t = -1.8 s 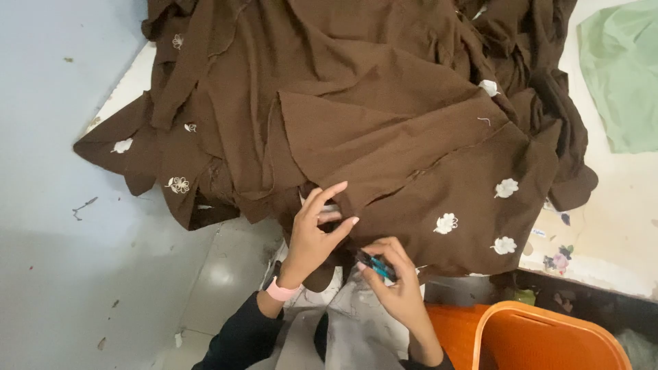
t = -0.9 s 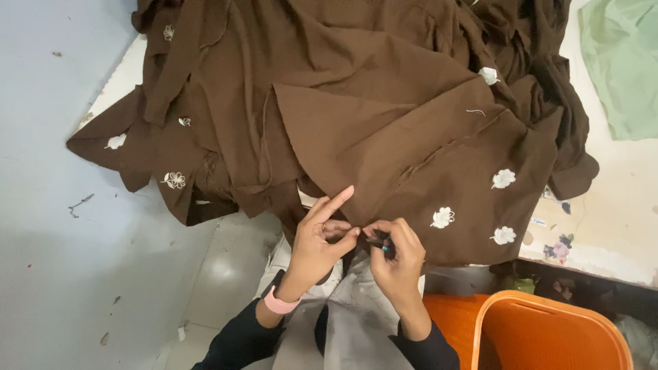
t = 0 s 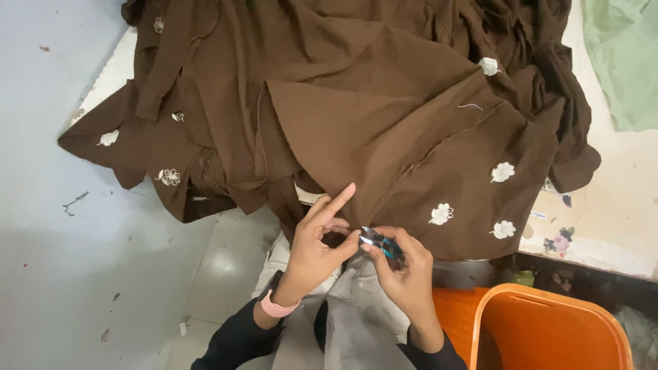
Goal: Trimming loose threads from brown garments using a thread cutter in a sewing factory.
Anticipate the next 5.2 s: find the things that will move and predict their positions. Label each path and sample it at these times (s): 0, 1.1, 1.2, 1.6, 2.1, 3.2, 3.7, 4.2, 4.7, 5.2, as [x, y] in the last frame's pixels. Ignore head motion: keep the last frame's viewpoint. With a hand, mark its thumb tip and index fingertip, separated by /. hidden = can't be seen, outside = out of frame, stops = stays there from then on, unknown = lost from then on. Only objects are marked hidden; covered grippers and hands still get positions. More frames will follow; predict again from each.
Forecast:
teal and black thread cutter: [382, 245] [392, 248] [400, 248] [392, 250] [376, 242] [381, 253] [374, 233] [414, 212] [387, 242] [350, 253]
left hand: [358, 232]/[354, 185] [354, 235]/[349, 189] [352, 234]/[344, 191] [349, 225]/[338, 191] [350, 225]/[343, 189] [343, 226]/[350, 218] [346, 227]/[353, 220] [332, 237]/[304, 229] [331, 242]/[330, 236] [332, 254]/[332, 231]
right hand: [364, 244]/[370, 240] [361, 236]/[373, 211] [375, 230]/[375, 232] [366, 233]/[366, 240] [362, 239]/[375, 228] [361, 252]/[375, 238] [364, 231]/[367, 228] [406, 207]/[412, 198] [367, 242]/[377, 226] [339, 253]/[355, 243]

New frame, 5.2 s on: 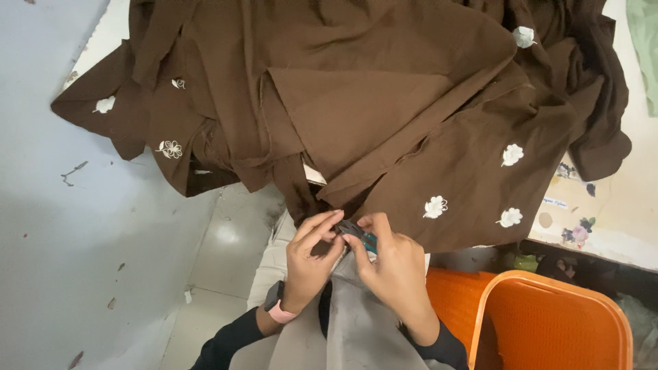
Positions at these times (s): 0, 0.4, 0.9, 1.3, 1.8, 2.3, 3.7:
teal and black thread cutter: [360, 236] [359, 238] [375, 244] [374, 251] [414, 238] [451, 236] [421, 236]
left hand: [341, 236]/[342, 213] [344, 238]/[347, 219] [338, 240]/[311, 218] [342, 246]/[343, 250] [367, 266]/[354, 229] [403, 239]/[397, 207] [360, 259]/[371, 196]
right hand: [348, 237]/[366, 226] [350, 237]/[366, 231] [361, 243]/[379, 233] [362, 251]/[375, 246] [392, 235]/[410, 222] [432, 227]/[438, 223] [416, 233]/[421, 226]

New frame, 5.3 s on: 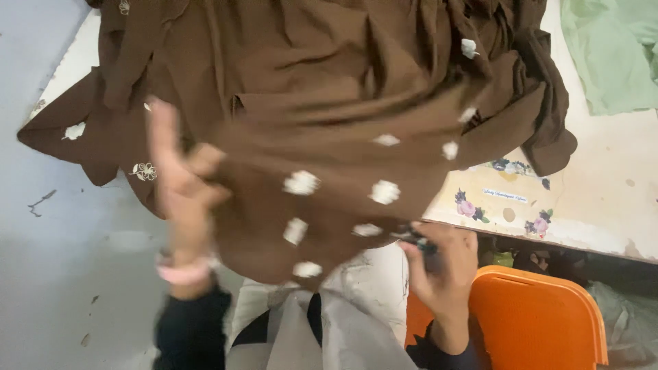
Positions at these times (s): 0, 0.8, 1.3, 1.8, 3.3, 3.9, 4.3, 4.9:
teal and black thread cutter: [419, 242] [491, 143] [469, 188] [392, 221] [352, 243] [362, 233] [347, 228] [358, 234]
brown garment with white flowers: [329, 139] [307, 89] [327, 89] [332, 95] [328, 103] [328, 106] [327, 106] [333, 109]
left hand: [208, 175]/[167, 109] outside [288, 168]/[293, 149] [323, 200]/[316, 159] [324, 224]/[312, 202] [315, 213]/[290, 191] [319, 221]/[288, 182] [330, 224]/[295, 186]
right hand: [399, 242]/[414, 227] [482, 143]/[479, 123] [450, 183]/[464, 166] [375, 219]/[389, 196] [354, 243]/[344, 224] [344, 238]/[354, 224] [331, 227]/[338, 217] [340, 224]/[340, 226]

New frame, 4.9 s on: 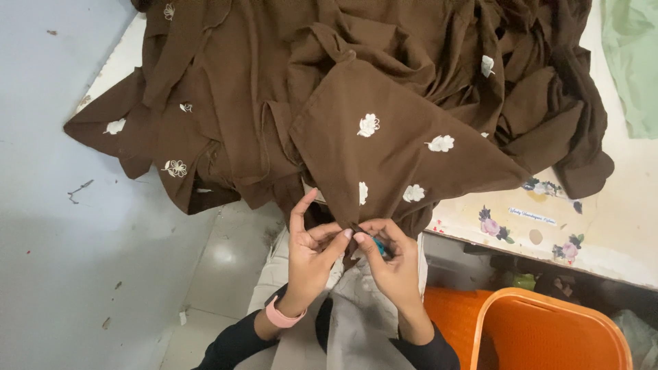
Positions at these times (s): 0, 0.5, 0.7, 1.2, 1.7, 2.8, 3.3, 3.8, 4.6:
teal and black thread cutter: [376, 245] [376, 246] [395, 263] [361, 262] [356, 237] [365, 233] [355, 234] stops
left hand: [348, 232]/[316, 192] [350, 238]/[310, 189] [347, 236]/[305, 188] [309, 198]/[282, 171] [333, 228]/[304, 189] [318, 225]/[280, 185] [321, 233]/[279, 187] [306, 223]/[272, 185] [309, 228]/[272, 188]
right hand: [358, 234]/[359, 235] [357, 236]/[360, 219] [372, 252]/[368, 253] [347, 274]/[346, 253] [347, 235]/[351, 225] [346, 240]/[358, 221] [339, 233]/[343, 226] [333, 236]/[334, 229] [334, 232]/[339, 221]

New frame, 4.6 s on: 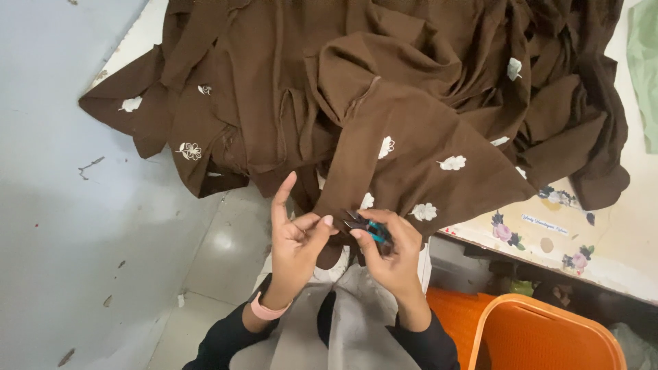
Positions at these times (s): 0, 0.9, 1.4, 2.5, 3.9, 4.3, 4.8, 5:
teal and black thread cutter: [371, 230] [421, 241] [472, 240] [403, 186] [509, 227] [463, 210] [476, 239] [445, 252]
brown garment with white flowers: [378, 121] [349, 125] [327, 88] [336, 133] [370, 155] [375, 149] [375, 156] [372, 157]
left hand: [325, 221]/[290, 178] [162, 59]/[154, 53] [103, 80]/[90, 52] [266, 344]/[273, 335] [377, 211]/[380, 204] [389, 155]/[385, 155] [289, 207]/[291, 212] [176, 239]/[192, 227]
right hand: [352, 227]/[357, 216] [400, 237]/[416, 215] [451, 222]/[454, 223] [402, 159]/[406, 141] [483, 206]/[488, 201] [453, 204]/[449, 196] [454, 225]/[459, 219] [422, 230]/[424, 229]

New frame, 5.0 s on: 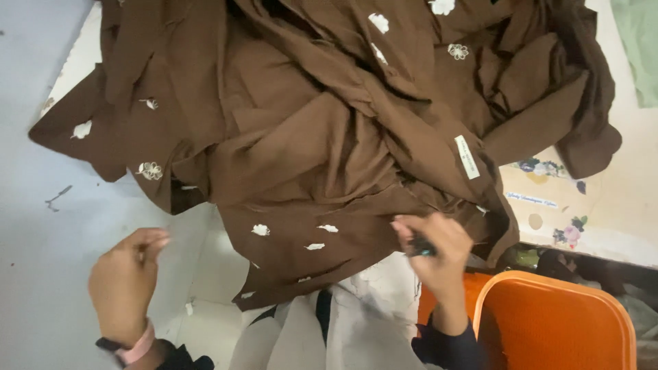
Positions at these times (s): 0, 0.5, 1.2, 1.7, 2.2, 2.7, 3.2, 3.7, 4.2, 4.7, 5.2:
teal and black thread cutter: [421, 246] [349, 252] [431, 205] [465, 187] [494, 171] [518, 158] [537, 190] [564, 199] [550, 204] [399, 141] [405, 152]
brown garment with white flowers: [334, 154] [329, 159] [333, 153] [449, 255] outside hidden hidden hidden hidden hidden hidden
brown shirt with white flowers: hidden hidden hidden outside outside outside outside outside [276, 12] [282, 29] [288, 35]
crumpled brown long-sleeved garment: [522, 80] [522, 80] [522, 80] [522, 80] [522, 80] [500, 114] [519, 107] [530, 103] [531, 115] stops
left hand: [148, 262]/[165, 247] [325, 236]/[341, 242] [314, 244]/[324, 245] [346, 278]/[357, 276] [376, 322]/[384, 312] [316, 318]/[326, 301] outside outside [395, 262]/[424, 231] [273, 90]/[277, 78] [246, 55]/[255, 62]
right hand: [395, 225]/[397, 223] [359, 238]/[338, 238] [400, 197]/[472, 148] unknown

